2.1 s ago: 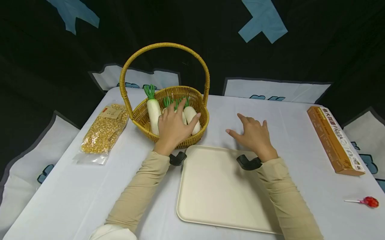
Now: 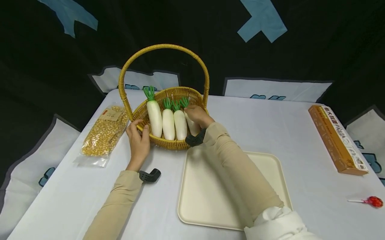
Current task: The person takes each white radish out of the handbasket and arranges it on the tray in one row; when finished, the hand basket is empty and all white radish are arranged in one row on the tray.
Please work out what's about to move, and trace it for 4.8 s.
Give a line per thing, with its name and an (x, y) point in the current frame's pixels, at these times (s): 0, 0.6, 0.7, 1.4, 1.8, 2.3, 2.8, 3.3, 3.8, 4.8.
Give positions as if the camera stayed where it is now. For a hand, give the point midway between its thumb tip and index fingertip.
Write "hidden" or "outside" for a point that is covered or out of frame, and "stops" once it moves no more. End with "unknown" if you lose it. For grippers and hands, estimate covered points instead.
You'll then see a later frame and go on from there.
white radish with green top: (192, 123) (188, 120) (188, 120) (187, 134) (191, 178) (190, 186) stops
right hand: (181, 107) (180, 113) (179, 113) (181, 132) (185, 178) (182, 184) (181, 182) (183, 180) (191, 161) (179, 104)

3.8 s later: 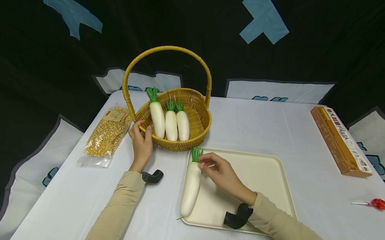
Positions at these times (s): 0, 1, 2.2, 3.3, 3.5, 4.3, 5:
white radish with green top: (183, 125) (183, 125) (183, 125) (188, 109) (191, 114) (224, 186) (224, 189)
right hand: (194, 162) (182, 105) (175, 119) (183, 107) (186, 112) (218, 182) (216, 185)

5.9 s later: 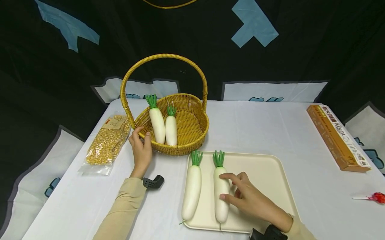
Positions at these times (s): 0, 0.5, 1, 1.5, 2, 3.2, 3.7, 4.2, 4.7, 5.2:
white radish with green top: (171, 129) (171, 129) (171, 129) (171, 129) (171, 129) (169, 127) (168, 122) (173, 119) (217, 139) (248, 178)
right hand: (215, 185) (214, 184) (209, 163) (186, 116) (173, 112) (162, 127) (161, 120) (169, 118) (211, 141) (241, 177)

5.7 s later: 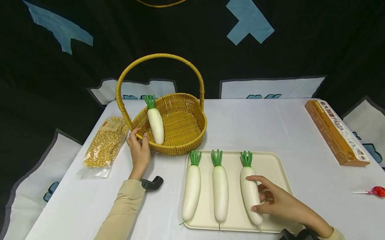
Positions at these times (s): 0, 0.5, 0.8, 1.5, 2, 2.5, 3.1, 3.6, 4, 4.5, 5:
white radish with green top: (251, 192) (254, 193) (254, 193) (252, 178) stops
white radish with green top: (155, 124) (155, 124) (155, 124) (155, 124) (155, 124) (155, 124) (156, 125) (155, 125) (157, 123) (157, 125) (166, 120)
right hand: (244, 190) (246, 189) (246, 188) (244, 169) (186, 146) (162, 111) (148, 115) (144, 128) (148, 126) (148, 126) (155, 120)

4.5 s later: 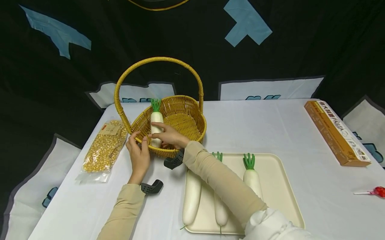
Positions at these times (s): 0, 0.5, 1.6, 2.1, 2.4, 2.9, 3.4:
white radish with green top: (156, 127) (165, 123) (218, 145) (276, 182) (284, 196) (285, 198) (287, 198)
right hand: (147, 129) (154, 122) (215, 148) (270, 180) (277, 195) (274, 196) (278, 195)

